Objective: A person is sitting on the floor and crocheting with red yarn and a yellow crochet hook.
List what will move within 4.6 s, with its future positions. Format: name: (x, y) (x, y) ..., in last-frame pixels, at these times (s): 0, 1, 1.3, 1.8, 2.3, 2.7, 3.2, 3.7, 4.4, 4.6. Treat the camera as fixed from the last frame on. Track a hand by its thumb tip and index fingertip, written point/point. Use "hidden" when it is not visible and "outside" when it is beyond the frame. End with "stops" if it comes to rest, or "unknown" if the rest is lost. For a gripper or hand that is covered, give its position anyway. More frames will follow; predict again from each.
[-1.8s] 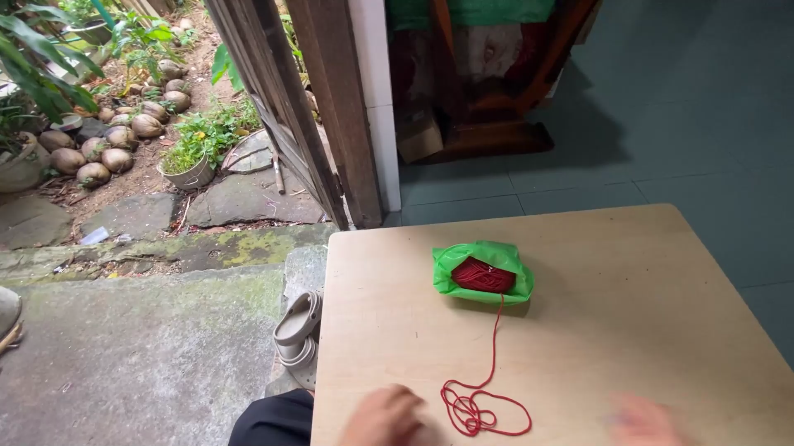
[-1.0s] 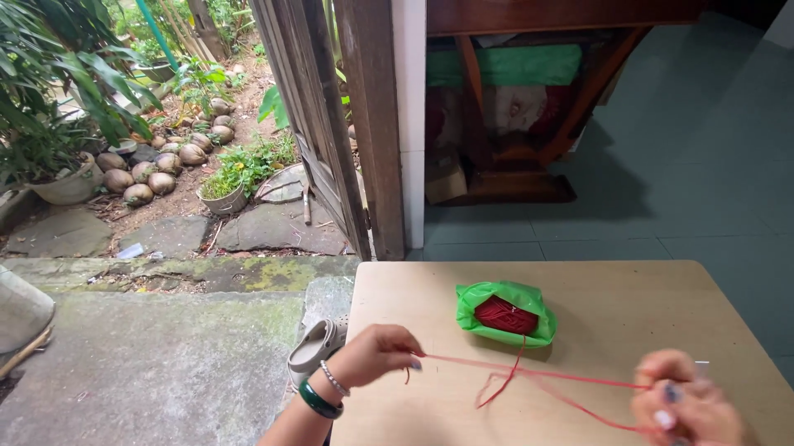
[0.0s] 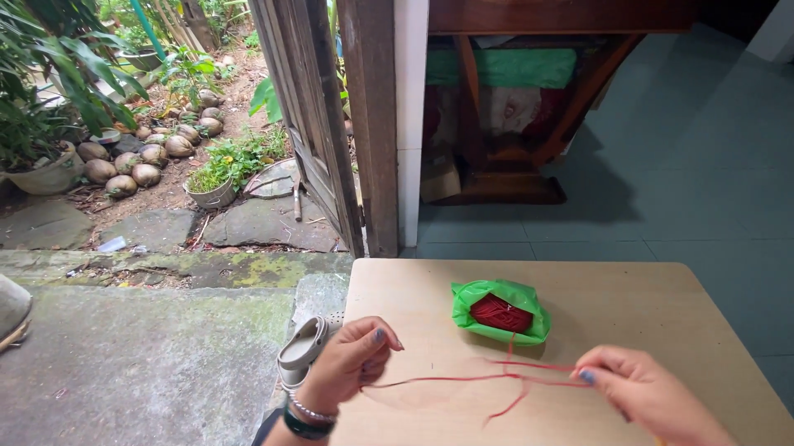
red yarn strand: (496, 377) (524, 362) (467, 359) (585, 372) (525, 387) (493, 331) (520, 281) (487, 360) (447, 360) (444, 359)
yellow crochet hook: hidden (622, 383) (548, 399) (775, 445) (682, 410) (755, 319) (639, 364) (523, 409) hidden hidden
green bag with red yarn ball: (500, 312) (500, 312) (500, 312) (500, 312) (500, 312) (500, 312) (500, 312) (500, 312) (486, 307) (485, 306)
left hand: (382, 333)/(394, 349) (444, 445)/(457, 419) (523, 414)/(528, 372) (463, 386)/(467, 388) (447, 377)/(451, 396) (299, 368)/(307, 381) (303, 223)/(305, 226) (454, 359)/(458, 354) (418, 394)/(426, 397) (421, 398)/(428, 401)
right hand: (582, 371)/(571, 384) (600, 315)/(584, 320) (511, 347)/(500, 346) (793, 331)/(762, 311) (637, 366)/(608, 371) (692, 291)/(690, 279) (743, 341)/(733, 337) (490, 397)/(475, 375) (505, 315)/(509, 306) (506, 308)/(507, 310)

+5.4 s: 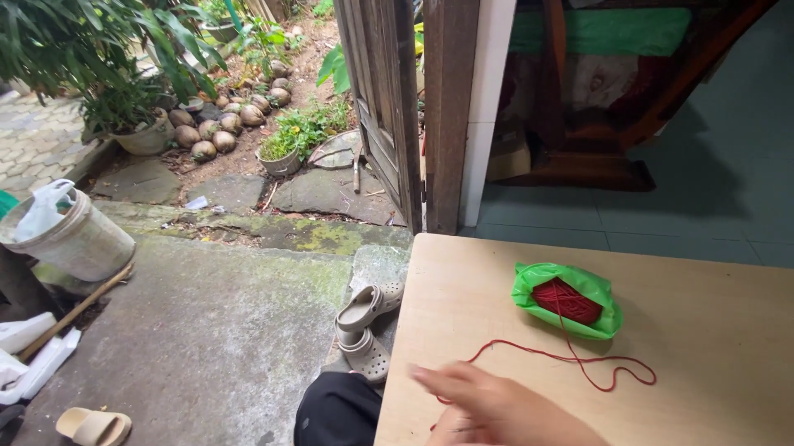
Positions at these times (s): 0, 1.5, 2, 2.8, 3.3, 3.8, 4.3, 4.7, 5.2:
red yarn strand: (521, 348) (546, 349) (494, 348) (520, 358) (522, 352) (514, 348) (507, 345) stops
yellow crochet hook: hidden hidden hidden (591, 402) (569, 398) (555, 396) (575, 413) (590, 426) (557, 414)
left hand: (494, 394)/(501, 398) (514, 349)/(510, 353) (436, 333)/(437, 335) (486, 361)/(486, 352) (511, 372)/(522, 350) (530, 415)/(549, 408) (501, 415)/(540, 377) (495, 392)/(511, 374) (514, 418)/(532, 404)
right hand: (468, 433)/(405, 378) (517, 391)/(515, 394) (513, 396)/(501, 397) (570, 371)/(561, 384) (543, 399)/(536, 407) (538, 392)/(528, 386) (537, 420)/(520, 401) (560, 407)/(557, 407) (535, 402)/(530, 401)

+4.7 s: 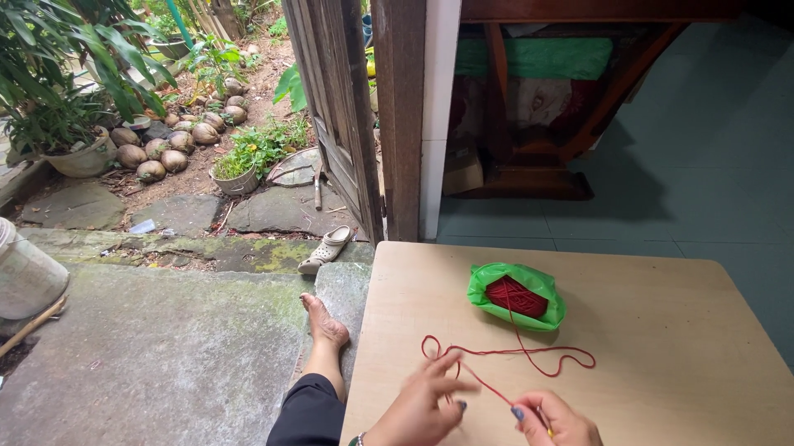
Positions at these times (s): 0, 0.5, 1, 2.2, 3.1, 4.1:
yellow crochet hook: (546, 425) (515, 416) hidden hidden (563, 440) outside
left hand: (457, 400)/(471, 381) (475, 425)/(491, 409) (476, 411)/(494, 402) (480, 416)/(490, 408) (487, 415)/(493, 407) (495, 438)/(501, 431)
right hand: (519, 409)/(515, 410) (494, 406)/(490, 406) (486, 437)/(485, 442) outside/(488, 434) (553, 433)/(528, 410) outside

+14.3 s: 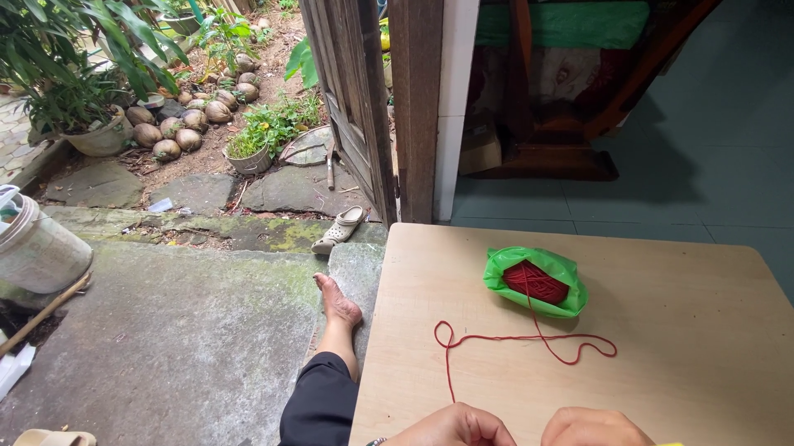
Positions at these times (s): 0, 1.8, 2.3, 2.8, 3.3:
yellow crochet hook: (664, 444) hidden hidden hidden (580, 433)

